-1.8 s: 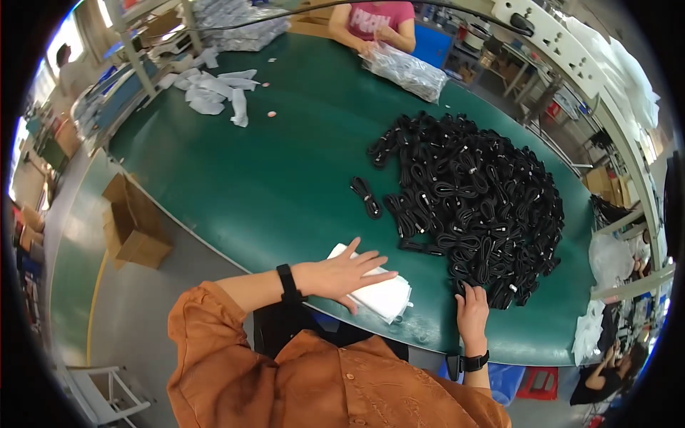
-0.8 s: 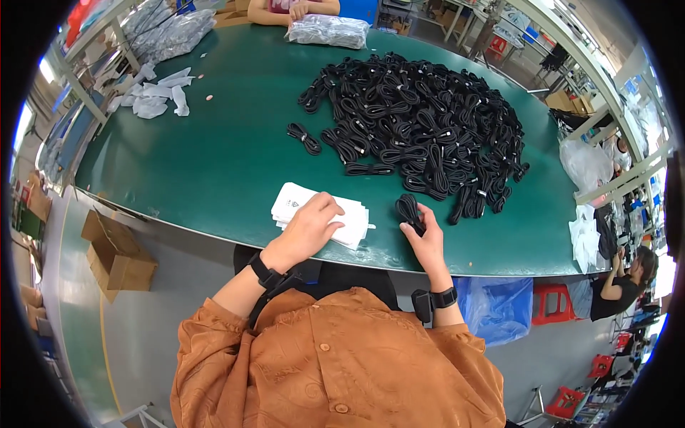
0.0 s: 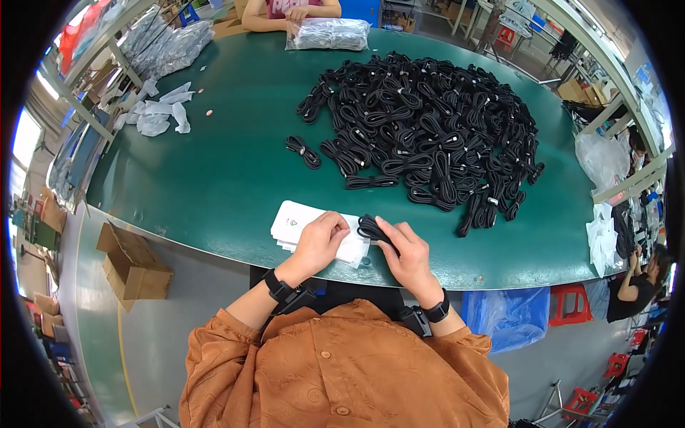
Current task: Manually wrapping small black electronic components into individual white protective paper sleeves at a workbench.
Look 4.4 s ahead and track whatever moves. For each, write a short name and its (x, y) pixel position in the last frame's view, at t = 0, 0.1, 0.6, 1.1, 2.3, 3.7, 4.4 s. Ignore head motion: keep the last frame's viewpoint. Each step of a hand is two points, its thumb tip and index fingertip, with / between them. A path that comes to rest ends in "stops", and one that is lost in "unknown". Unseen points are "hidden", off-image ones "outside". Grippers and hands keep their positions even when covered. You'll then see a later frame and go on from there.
coiled black cable: (377, 232) (371, 230) (364, 254) (352, 245) hidden hidden hidden
coiled black cable: (371, 182) (371, 182) (371, 182) (371, 182) (369, 176) (365, 233) (363, 220)
white protective sleeve: (317, 229) (317, 227) (312, 219) (333, 233) (241, 134) stops
white protective sleeve: hidden hidden hidden hidden hidden (307, 218) (324, 208)
left hand: (346, 232)/(343, 229) (344, 228)/(343, 224) (342, 254)/(344, 252) (330, 237)/(325, 234) (305, 204)/(305, 189) (334, 223)/(330, 219) (328, 199)/(326, 195)
right hand: (383, 244)/(379, 220) (381, 241)/(374, 219) (362, 255)/(358, 239) (352, 256)/(350, 243) (356, 184)/(356, 168) (368, 236)/(358, 215) (348, 220)/(346, 198)

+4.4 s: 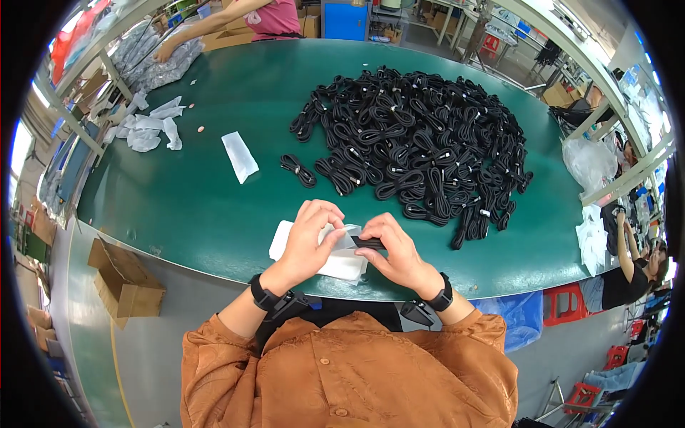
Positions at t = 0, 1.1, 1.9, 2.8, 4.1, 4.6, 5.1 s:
coiled black cable: hidden (384, 233) (380, 252) (375, 256) hidden hidden hidden
coiled black cable: hidden (424, 212) (424, 212) (424, 212) (412, 216) (387, 245) (384, 258)
white protective sleeve: (335, 239) (265, 162) stops
white protective sleeve: hidden (316, 248) (316, 249) (320, 229) (283, 169) stops
white protective sleeve: hidden hidden hidden hidden (317, 248) (316, 248) (331, 234)
left hand: (340, 231)/(339, 228) (348, 250)/(346, 246) (349, 257)/(349, 254) (359, 249)/(361, 245) (353, 256)/(352, 251) (355, 253)/(354, 248) (360, 256)/(361, 253)
right hand: (360, 251)/(359, 231) (380, 238)/(388, 223) (384, 258)/(385, 240) (373, 239)/(377, 240) (409, 223)/(412, 212) (388, 252)/(385, 230) (378, 262)/(377, 250)

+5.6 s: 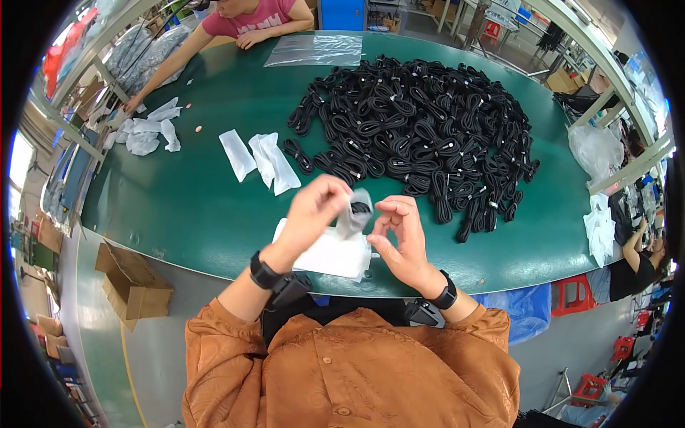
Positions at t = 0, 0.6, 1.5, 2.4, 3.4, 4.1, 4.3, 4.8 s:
stack of white sleeves: (324, 250) (319, 249) (300, 276) (285, 252) stops
coiled black cable: hidden hidden hidden (302, 186) (311, 177) (337, 229) (348, 247) (357, 240)
white protective sleeve: (353, 217) (272, 146) stops
left hand: (345, 200)/(343, 199) (303, 250)/(312, 214) (286, 281)/(287, 256) (272, 283)/(272, 243) (308, 262)/(307, 242) (313, 244)/(309, 242) (315, 242)/(312, 241) (315, 239)/(313, 237)
right hand: (368, 232)/(377, 211) (345, 256)/(352, 222) (329, 282)/(330, 259) (321, 275)/(307, 243) (326, 194)/(330, 176) (363, 221)/(364, 220) (374, 233)/(369, 239) (384, 230)/(376, 239)

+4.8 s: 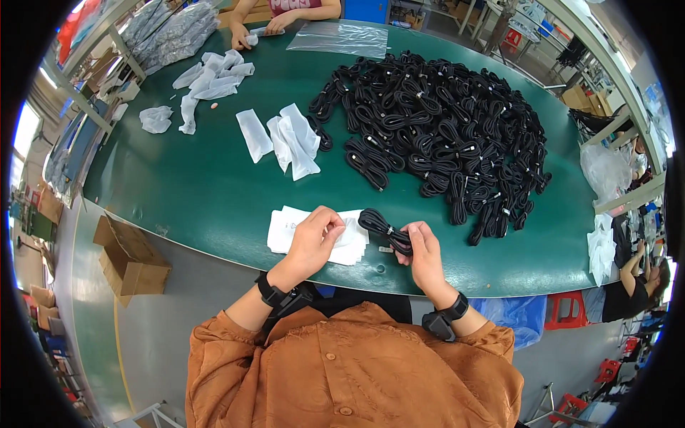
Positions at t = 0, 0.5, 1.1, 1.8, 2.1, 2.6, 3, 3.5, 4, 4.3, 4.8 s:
coiled black cable: (386, 232) (375, 254) (370, 250) (320, 168) (324, 174) hidden hidden hidden hidden hidden hidden
coiled black cable: (366, 169) (366, 169) (366, 169) (366, 169) (366, 169) (366, 169) (360, 170) (379, 227) (375, 244) (377, 235) hidden
white protective sleeve: (319, 228) (313, 235) (326, 252) (301, 158) (309, 176) (290, 151) (251, 142) stops
white protective sleeve: hidden hidden hidden hidden hidden hidden hidden (313, 235) (320, 232) (317, 222) (297, 152)
left hand: (341, 229)/(340, 226) (346, 239)/(343, 236) (343, 233)/(341, 230) (319, 149)/(325, 154) (319, 154)/(328, 159) (309, 146)/(307, 124) (343, 238)/(342, 226) (348, 240)/(346, 235) (350, 237)/(347, 235) (349, 229)/(349, 227) (282, 138)/(280, 131)
right hand: (412, 225)/(402, 233) (396, 237)/(386, 250) (371, 262)/(380, 254) (341, 190)/(337, 175) (345, 184)/(336, 178) (361, 154)/(364, 147) (372, 183)/(377, 176) (398, 237)/(388, 219) (395, 250)/(382, 234) (378, 244)/(370, 228) (373, 175)/(373, 156)

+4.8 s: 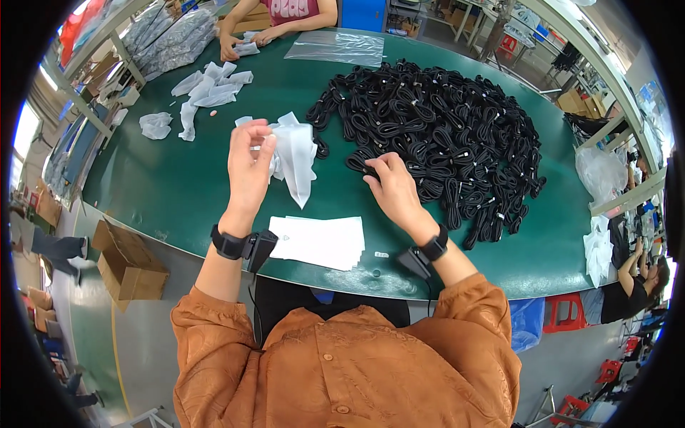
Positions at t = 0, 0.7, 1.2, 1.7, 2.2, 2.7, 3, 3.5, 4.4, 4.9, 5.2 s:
coiled black cable: (362, 165) (369, 224) (376, 258) (362, 235) hidden hidden hidden hidden hidden hidden hidden
coiled black cable: (373, 175) (373, 175) (373, 175) (373, 175) (362, 172) (360, 198) (369, 236) (369, 247) (352, 221) hidden hidden
white protective sleeve: (295, 160) (270, 150) (270, 150) (270, 150) (270, 150) (270, 150) (270, 150) (270, 150) (270, 150) hidden hidden
white protective sleeve: hidden (311, 239) (315, 235) (336, 244) (302, 169) (273, 179) stops
white protective sleeve: hidden hidden hidden hidden hidden (310, 240) (309, 240) (313, 242) (344, 223) (268, 162) (255, 145)
left hand: (282, 148)/(280, 141) (339, 243)/(336, 240) (346, 252)/(346, 249) (343, 233)/(340, 229) (289, 149)/(289, 150) (343, 246)/(341, 241) (339, 243)/(335, 239) (343, 248)/(340, 244) (338, 207)/(336, 207) (250, 137)/(255, 131) (275, 197)/(270, 144)
right hand: (369, 182)/(368, 164) (383, 232)/(385, 225) (378, 260)/(377, 259) (356, 245)/(362, 221) (358, 183)/(359, 163) (365, 207)/(366, 189) (371, 244)/(368, 219) (380, 255)/(371, 234) (358, 232)/(363, 213) (332, 164)/(330, 152) (313, 142)/(305, 122)

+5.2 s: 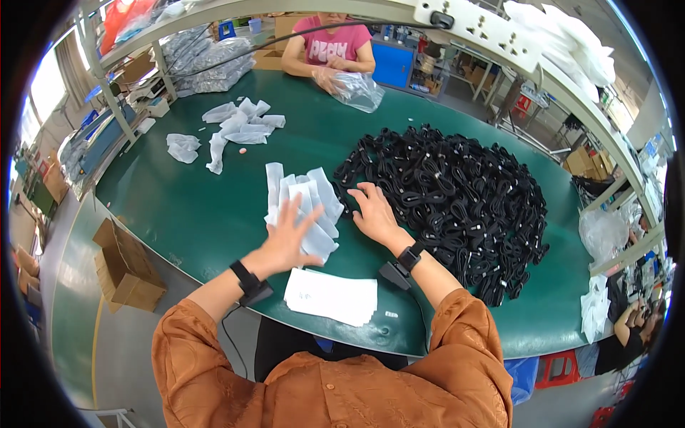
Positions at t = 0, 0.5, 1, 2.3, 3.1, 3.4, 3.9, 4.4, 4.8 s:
coiled black cable: (346, 201) (346, 201) (363, 247) (402, 293) (393, 303) (386, 309) (398, 305) hidden hidden
bunch of coiled black cables: (351, 182) (349, 167) (364, 196) (388, 217) stops
white protective sleeve: (274, 186) (273, 172) (263, 147) hidden hidden hidden hidden hidden hidden
white protective sleeve: (325, 194) (324, 177) (312, 138) (337, 151) stops
white protective sleeve: (315, 241) (315, 205) (300, 158) (300, 175) stops
white protective sleeve: (303, 205) (300, 176) (290, 140) (319, 165) stops
white protective sleeve: hidden hidden hidden (339, 294) (344, 294) (351, 292) (371, 286) (349, 228) (350, 215)
left hand: (315, 256)/(318, 208) (312, 221)/(328, 195) (304, 172)/(314, 148) (373, 306)/(373, 301) (378, 303)/(377, 300) (381, 303)/(382, 301) (397, 302)/(399, 299) (354, 225)/(352, 216) (383, 304)/(382, 297)
right hand: (355, 210)/(351, 191) (339, 177)/(339, 159) (360, 220)/(352, 196) (412, 300)/(413, 287) (404, 311)/(408, 300) (406, 315)/(408, 304) (406, 309)/(414, 298) (464, 274)/(474, 264) (467, 288)/(471, 278)

